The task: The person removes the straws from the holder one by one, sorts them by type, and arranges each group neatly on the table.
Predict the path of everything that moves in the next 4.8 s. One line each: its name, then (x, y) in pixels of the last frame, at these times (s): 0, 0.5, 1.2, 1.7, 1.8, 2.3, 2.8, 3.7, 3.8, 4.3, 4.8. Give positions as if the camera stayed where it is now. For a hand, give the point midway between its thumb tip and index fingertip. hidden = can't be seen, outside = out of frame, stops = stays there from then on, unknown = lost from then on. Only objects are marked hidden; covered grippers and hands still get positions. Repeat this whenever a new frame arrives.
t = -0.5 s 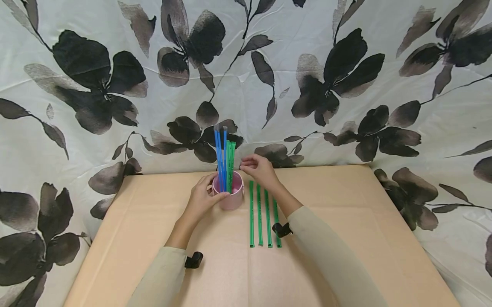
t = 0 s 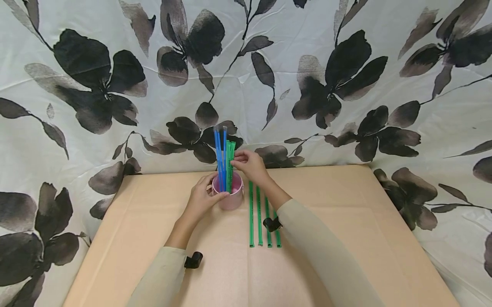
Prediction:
green wrapped straw: (232, 168) (232, 170) (242, 160) (262, 147) (267, 149) (284, 173) (289, 197) (287, 222) stops
right hand: (230, 159) (230, 159) (244, 143) (267, 130) (272, 132) (289, 154) (289, 175) (283, 201) stops

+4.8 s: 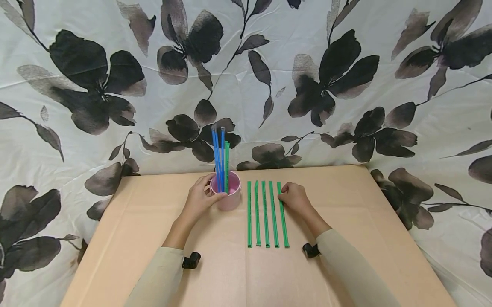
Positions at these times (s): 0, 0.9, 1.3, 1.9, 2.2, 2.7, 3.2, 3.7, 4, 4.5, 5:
green wrapped straw: (228, 167) (228, 167) (228, 167) (227, 165) (227, 165) (228, 166) (230, 165) (232, 161) (236, 155) (254, 141) (277, 152)
right hand: (280, 195) (261, 176) (241, 165) (226, 159) (225, 158) (225, 159) (229, 158) (232, 152) (236, 143) (257, 125) (283, 136)

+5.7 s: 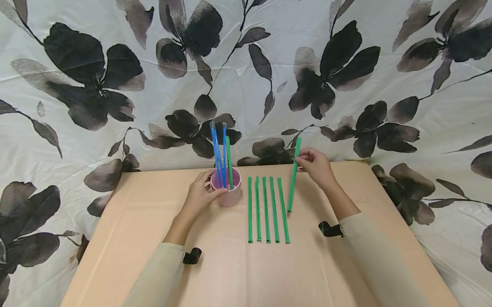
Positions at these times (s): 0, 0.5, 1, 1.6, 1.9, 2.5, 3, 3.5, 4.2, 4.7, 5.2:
green wrapped straw: (294, 175) (293, 188) (293, 199) (291, 205) (292, 210) (291, 212) (292, 207) stops
green wrapped straw: (230, 163) (230, 163) (230, 163) (230, 163) (230, 163) (230, 163) (230, 163) (230, 163) (225, 170) (229, 165) (242, 150)
right hand: (295, 157) (290, 171) (288, 181) (288, 188) (288, 192) (287, 189) (263, 169) (234, 160) (224, 160) (228, 155) (241, 136)

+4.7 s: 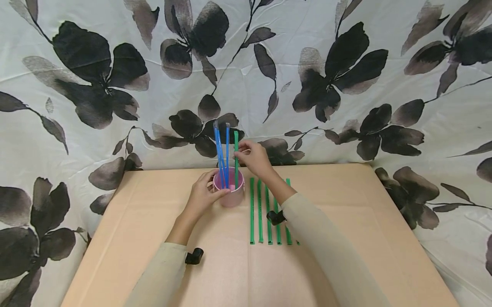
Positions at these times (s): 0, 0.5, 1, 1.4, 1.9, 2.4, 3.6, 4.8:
green wrapped straw: (237, 160) (251, 145) (274, 137) (290, 151) (306, 163) (311, 173) (311, 199) (304, 171)
right hand: (233, 150) (247, 132) (270, 125) (284, 135) (296, 149) (299, 159) (298, 186) (292, 175)

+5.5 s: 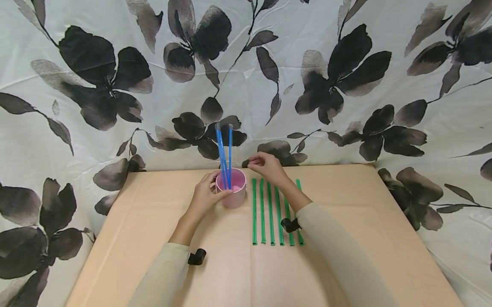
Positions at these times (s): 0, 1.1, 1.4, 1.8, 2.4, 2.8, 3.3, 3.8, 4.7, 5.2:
blue wrapped straw: (231, 157) (233, 153) (238, 153) (247, 146) (278, 140) (297, 154) (313, 173) (317, 197) (316, 210) (316, 211)
right hand: (247, 163) (229, 147) (234, 145) (244, 136) (278, 126) (295, 140) (310, 155) (313, 176) (308, 190) (309, 192)

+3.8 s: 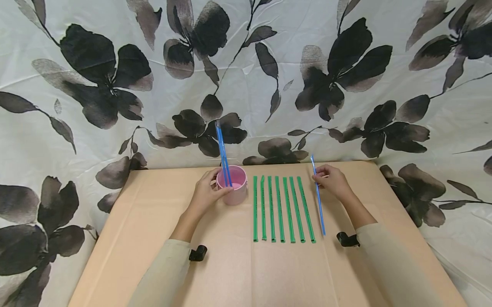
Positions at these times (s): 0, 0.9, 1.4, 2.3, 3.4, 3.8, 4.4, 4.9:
blue wrapped straw: (317, 195) (316, 209) (316, 210) (318, 208) (313, 179) stops
right hand: (314, 175) (310, 190) (310, 192) (310, 191) (271, 162) (244, 151) (222, 147) (223, 149)

